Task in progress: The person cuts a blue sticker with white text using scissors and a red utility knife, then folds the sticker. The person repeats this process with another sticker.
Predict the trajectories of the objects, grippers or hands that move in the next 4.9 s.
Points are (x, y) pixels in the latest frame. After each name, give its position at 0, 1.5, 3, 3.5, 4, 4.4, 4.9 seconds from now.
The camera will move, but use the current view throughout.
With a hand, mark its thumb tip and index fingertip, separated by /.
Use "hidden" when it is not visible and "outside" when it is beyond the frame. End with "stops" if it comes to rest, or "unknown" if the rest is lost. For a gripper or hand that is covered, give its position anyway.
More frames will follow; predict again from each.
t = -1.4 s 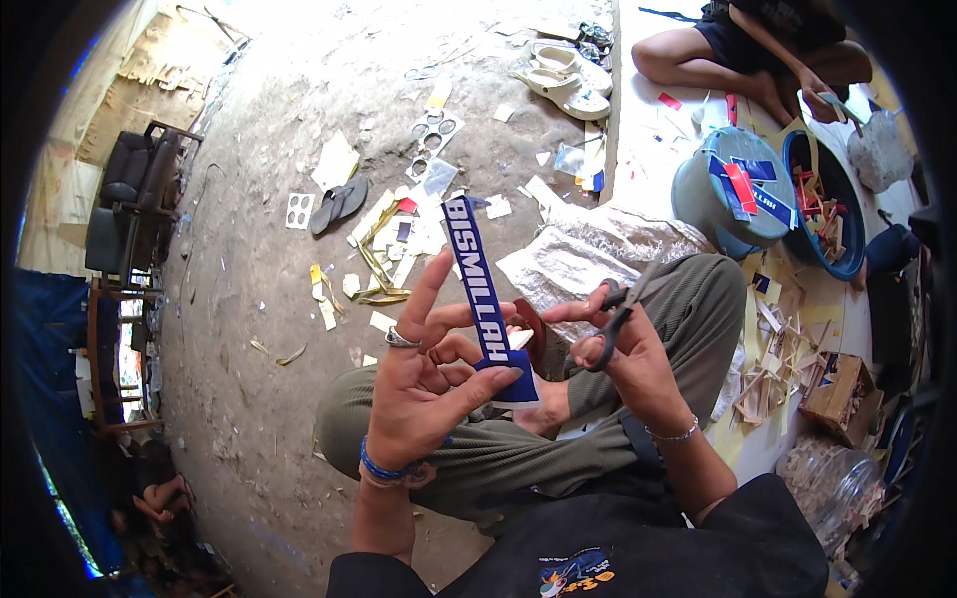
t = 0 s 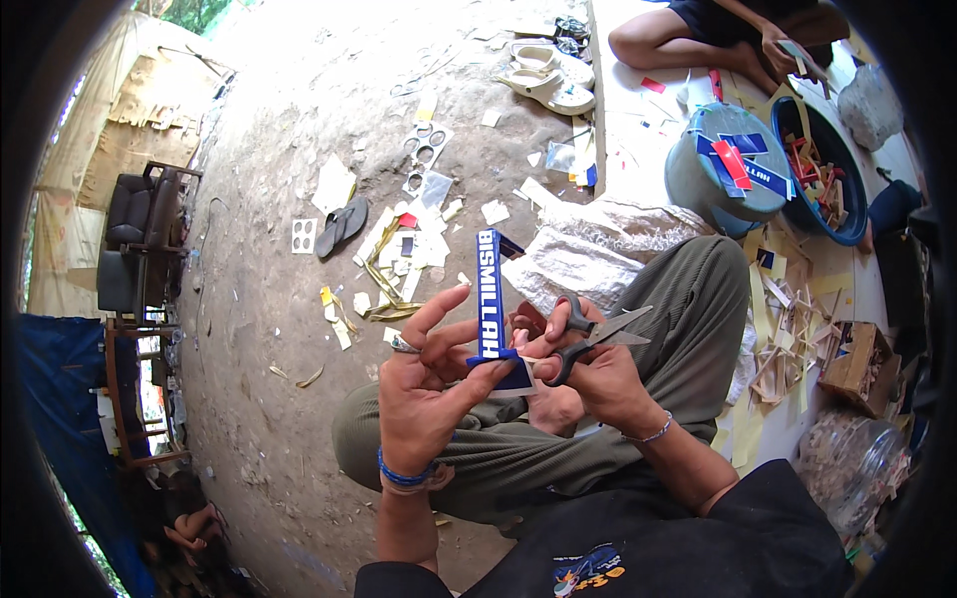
blue BISMILLAH sticker on small wooden frame: (489, 303) (476, 312) (583, 224) (518, 260) (449, 299) (481, 292) (491, 299)
scissors with dark gray handles: (592, 336) (558, 325) (695, 317) (643, 302) (568, 362) (587, 374) (618, 355)
left hand: (501, 370)/(458, 286) (490, 348)/(395, 268) (604, 294)/(560, 236) (555, 330)/(519, 288) (482, 369)/(442, 328) (500, 389)/(449, 347) (517, 394)/(485, 351)
right hand: (543, 359)/(550, 332) (520, 368)/(535, 319) (625, 316)/(668, 280) (576, 338)/(605, 292) (534, 399)/(546, 353) (546, 412)/(559, 378) (540, 384)/(585, 318)

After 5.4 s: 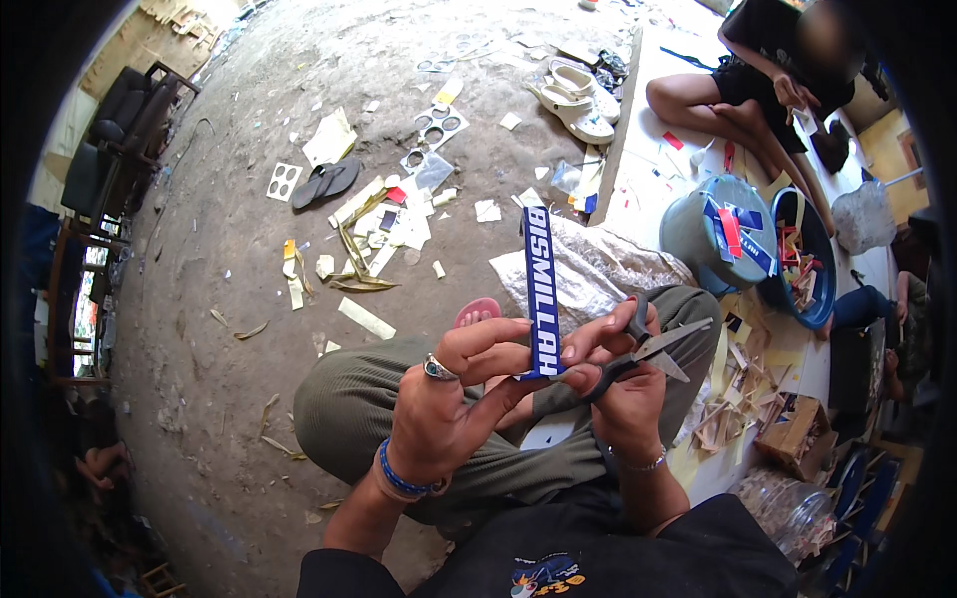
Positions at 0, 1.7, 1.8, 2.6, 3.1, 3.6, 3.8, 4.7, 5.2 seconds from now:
blue BISMILLAH sticker on small wooden frame: (541, 295) (563, 300) (564, 303) (570, 323) (578, 333) (554, 305) (559, 300) (572, 313) (515, 320)
scissors with dark gray handles: (640, 351) (639, 362) (638, 366) (637, 370) (635, 340) (616, 408) (593, 424) (598, 414) (651, 398)
left hand: (530, 385)/(516, 327) (532, 392)/(525, 333) (531, 392)/(528, 337) (530, 399)/(541, 362) (537, 408)/(547, 367) (518, 385)/(503, 326) (519, 375)/(511, 318) (509, 372)/(517, 340) (469, 380)/(471, 316)
right hand: (563, 380)/(608, 322) (565, 390)/(614, 326) (567, 390)/(614, 329) (561, 395)/(619, 333) (572, 379)/(616, 328) (537, 424)/(593, 369) (534, 407)/(588, 368) (572, 434)/(589, 396) (653, 416)/(674, 413)

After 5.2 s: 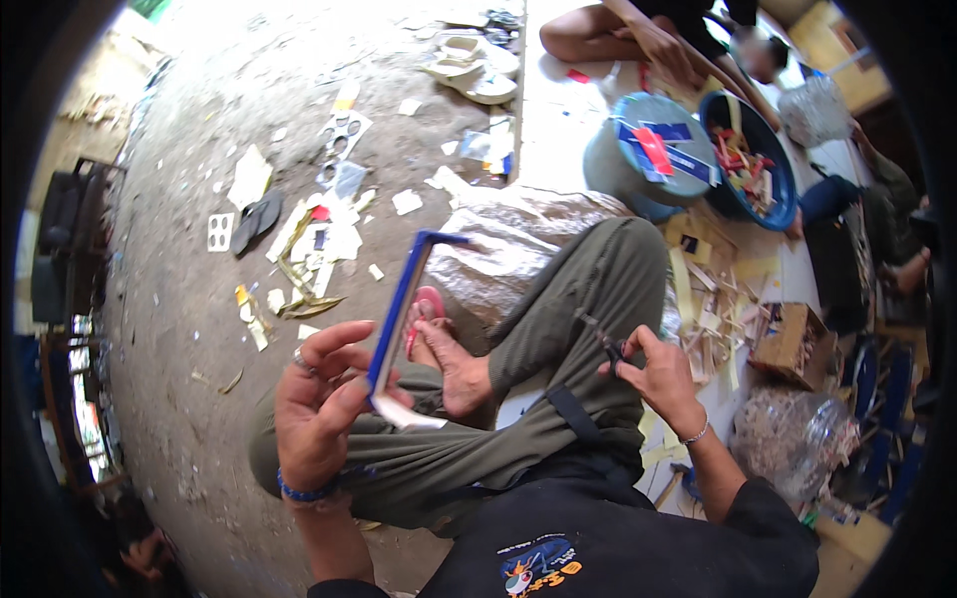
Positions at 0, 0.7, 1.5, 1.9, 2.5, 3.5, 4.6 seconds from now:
blue BISMILLAH sticker on small wooden frame: (398, 314) (417, 315) (351, 269) (331, 308) (331, 345) (337, 352) (374, 309)
scissors with dark gray handles: (610, 347) (656, 331) hidden hidden hidden hidden hidden
red utility knife: hidden hidden (690, 340) (622, 282) (463, 367) (457, 369) (525, 360)
left hand: (361, 386)/(358, 322) (408, 395)/(391, 304) (405, 348)/(368, 277) (406, 337)/(366, 280) (387, 337)/(347, 297) (388, 339)/(347, 301) (420, 336)/(419, 310)
right hand: (616, 366)/(639, 356) (657, 351)/(660, 339) (692, 361)/(701, 359) (626, 317)/(637, 277) (474, 413)/(470, 347) (466, 419)/(462, 353) (476, 337)/(458, 313)

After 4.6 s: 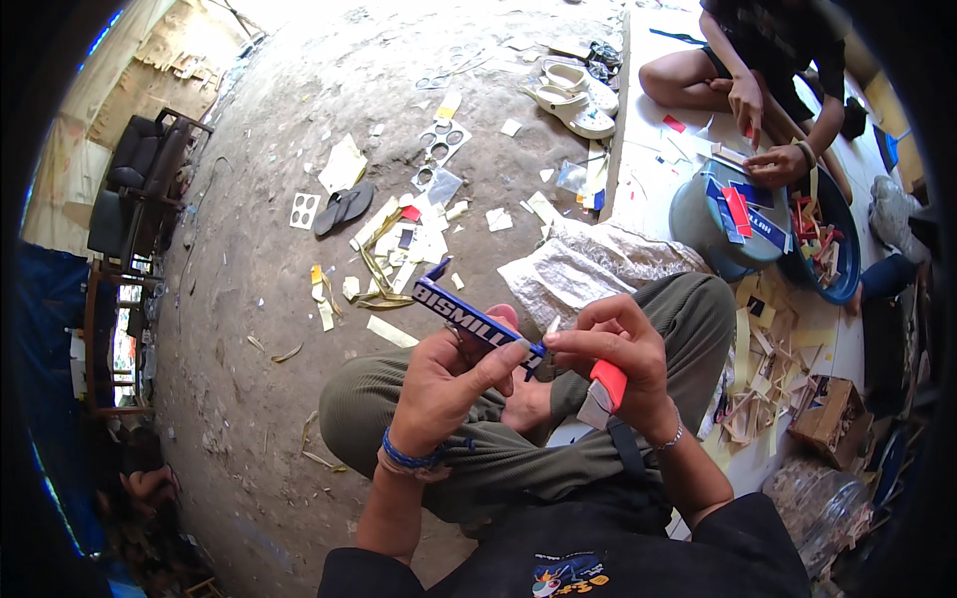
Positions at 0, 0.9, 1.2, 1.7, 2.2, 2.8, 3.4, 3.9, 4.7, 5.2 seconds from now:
blue BISMILLAH sticker on small wooden frame: (476, 320) (487, 318) (486, 316) (510, 323) (552, 360) (558, 368) (544, 368) stops
red utility knife: (603, 392) (607, 362) (598, 350) (607, 325) (614, 321) (619, 318) (627, 313) (621, 348) (599, 369) (605, 358)
left hand: (514, 353)/(514, 329) (520, 346)/(525, 338) (520, 343)/(524, 340) (529, 351)/(536, 358) (558, 375)/(551, 342) (557, 386)/(558, 349) (549, 381)/(560, 347) (548, 382)/(558, 351) (546, 386)/(550, 345) (552, 386)/(560, 356)
right hand: (562, 363)/(554, 339) (554, 372)/(552, 335) (551, 360)/(545, 338) (566, 359)/(560, 345) (575, 355)/(567, 344) (578, 348)/(571, 349) (584, 343)/(576, 329) (574, 368)/(571, 340) (577, 372)/(569, 343) (567, 373)/(570, 348)

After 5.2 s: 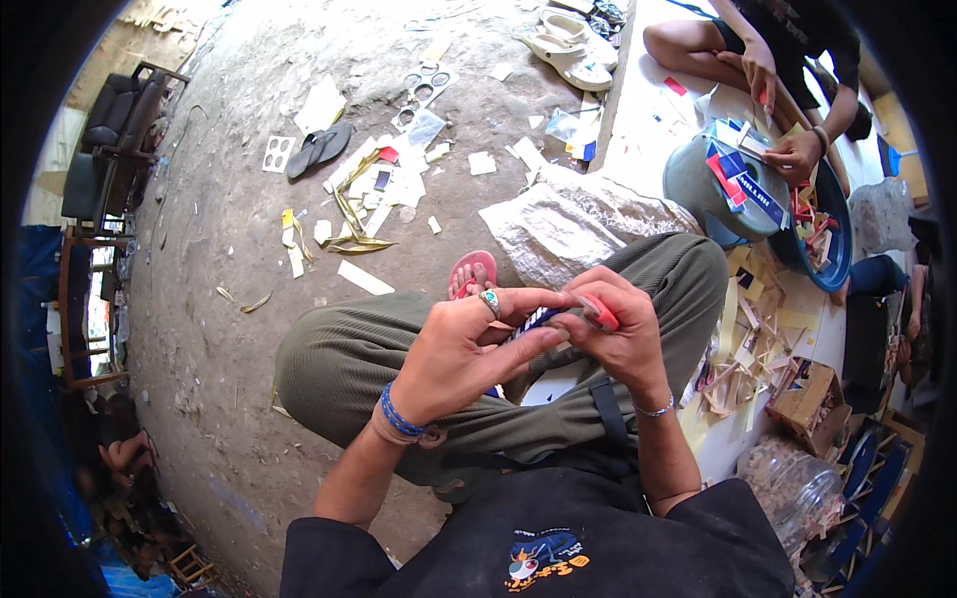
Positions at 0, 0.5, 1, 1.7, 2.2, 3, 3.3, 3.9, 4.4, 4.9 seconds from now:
blue BISMILLAH sticker on small wooden frame: (531, 323) (536, 318) (535, 357) (529, 366) (534, 371) (534, 364) (525, 348) (521, 335) stops
red utility knife: (597, 311) (605, 304) (601, 303) (596, 312) (590, 327) (581, 334) (588, 323) (556, 320) stops
left hand: (538, 338)/(547, 305) (519, 301)/(525, 283) (536, 325)/(534, 292) (527, 321)/(527, 296) (531, 326)/(523, 284) (519, 300)/(530, 283) (507, 290)/(522, 274) (497, 282)/(507, 260) (496, 286)/(500, 264) (498, 292)/(504, 272)
right hand: (554, 325)/(558, 297) (557, 349)/(554, 291) (559, 309)/(556, 290) (557, 318)/(543, 282) (557, 326)/(538, 291) (563, 323)/(533, 292) (573, 310)/(556, 265) (549, 343)/(557, 301) (539, 337)/(555, 299) (536, 333)/(558, 297)

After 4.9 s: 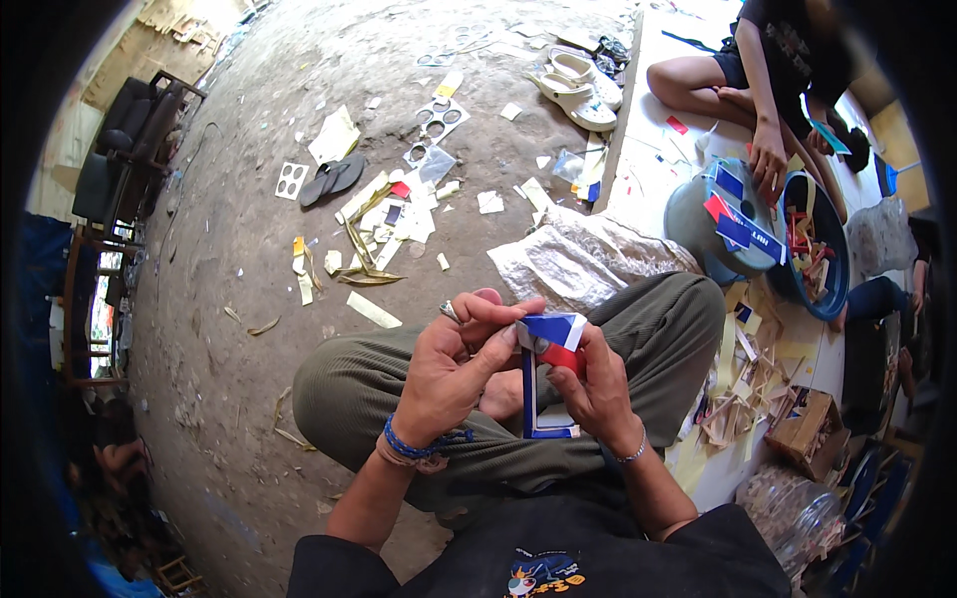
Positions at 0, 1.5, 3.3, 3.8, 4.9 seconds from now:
blue BISMILLAH sticker on small wooden frame: (528, 377) (505, 355) (492, 388) (498, 388) (535, 392)
red utility knife: (556, 354) (690, 376) (693, 388) stops
left hand: (507, 332)/(513, 314) (497, 318)/(494, 289) (508, 334)/(505, 315) (508, 335)/(503, 314) (510, 373)/(516, 332)
right hand: (541, 370)/(562, 336) (676, 368)/(706, 355) (551, 367)/(548, 324) (550, 354)/(545, 326) (534, 375)/(561, 349)

